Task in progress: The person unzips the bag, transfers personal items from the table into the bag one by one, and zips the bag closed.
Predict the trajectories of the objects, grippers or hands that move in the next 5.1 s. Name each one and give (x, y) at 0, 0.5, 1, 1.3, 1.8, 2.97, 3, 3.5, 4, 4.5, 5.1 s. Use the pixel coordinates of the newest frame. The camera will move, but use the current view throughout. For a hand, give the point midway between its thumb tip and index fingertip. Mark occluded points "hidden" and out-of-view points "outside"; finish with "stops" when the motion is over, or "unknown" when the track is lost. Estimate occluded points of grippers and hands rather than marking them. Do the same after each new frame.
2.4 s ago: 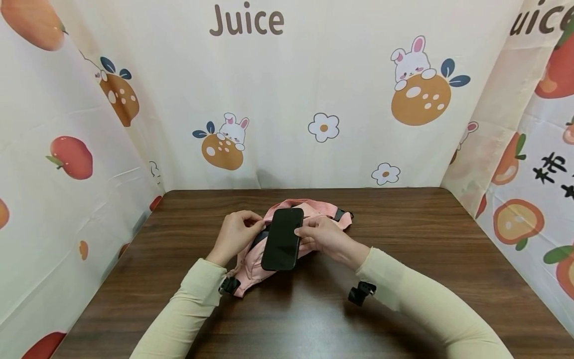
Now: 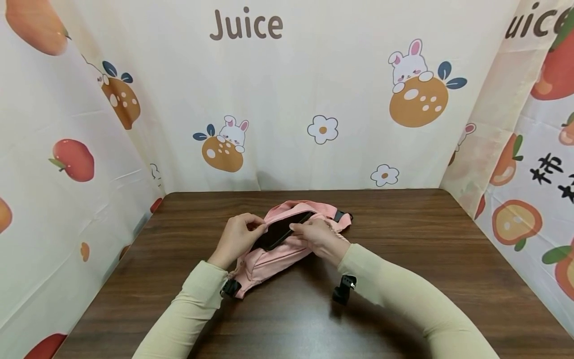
right hand: (294, 229) (286, 227) (285, 226) (284, 225) (287, 234) (306, 233) (307, 233) (310, 233) (310, 234) (308, 224) (312, 225)

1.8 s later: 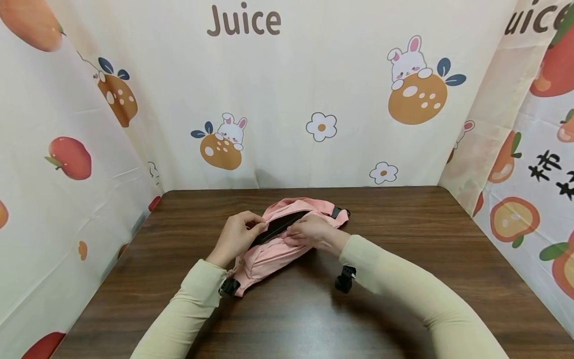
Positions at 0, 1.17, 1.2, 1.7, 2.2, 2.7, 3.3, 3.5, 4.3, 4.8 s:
right hand: (286, 232) (305, 231) (305, 231) (309, 231) (308, 232) (307, 222) (311, 223) (309, 224) (292, 240) (290, 232)

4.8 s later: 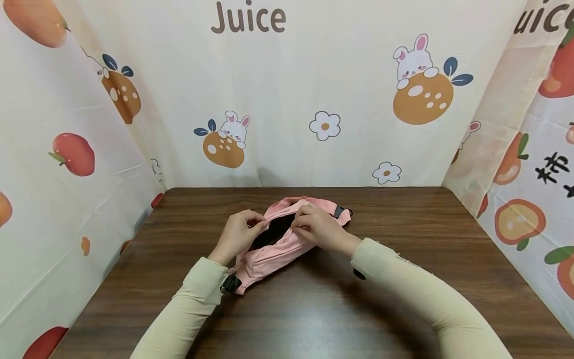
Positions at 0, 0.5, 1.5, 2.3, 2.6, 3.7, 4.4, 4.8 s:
left hand: (266, 224) (266, 223) (267, 224) (267, 225) (269, 231) (242, 239) stops
right hand: (292, 231) (295, 225) (279, 245) (278, 238) (278, 238) (244, 253) (237, 266) (236, 263)

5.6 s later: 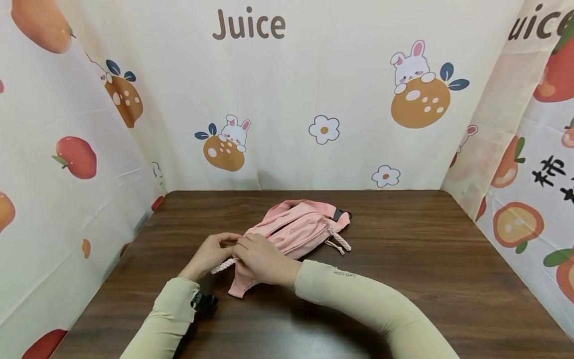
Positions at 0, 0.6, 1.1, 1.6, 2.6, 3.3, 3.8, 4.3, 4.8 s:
left hand: (239, 246) (241, 245) (238, 248) (239, 253) (247, 263) stops
right hand: (237, 263) (236, 260) (239, 254) (237, 245) (247, 235) (257, 230) (264, 226) (271, 225) (276, 220)

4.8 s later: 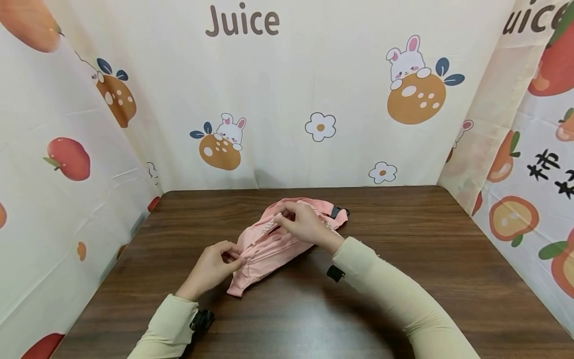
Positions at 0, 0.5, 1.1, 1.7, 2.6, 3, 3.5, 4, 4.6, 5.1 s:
right hand: (273, 218) (284, 211) (294, 204) (307, 198) (324, 193) (332, 191) (342, 194) (350, 202) (353, 208) (351, 210)

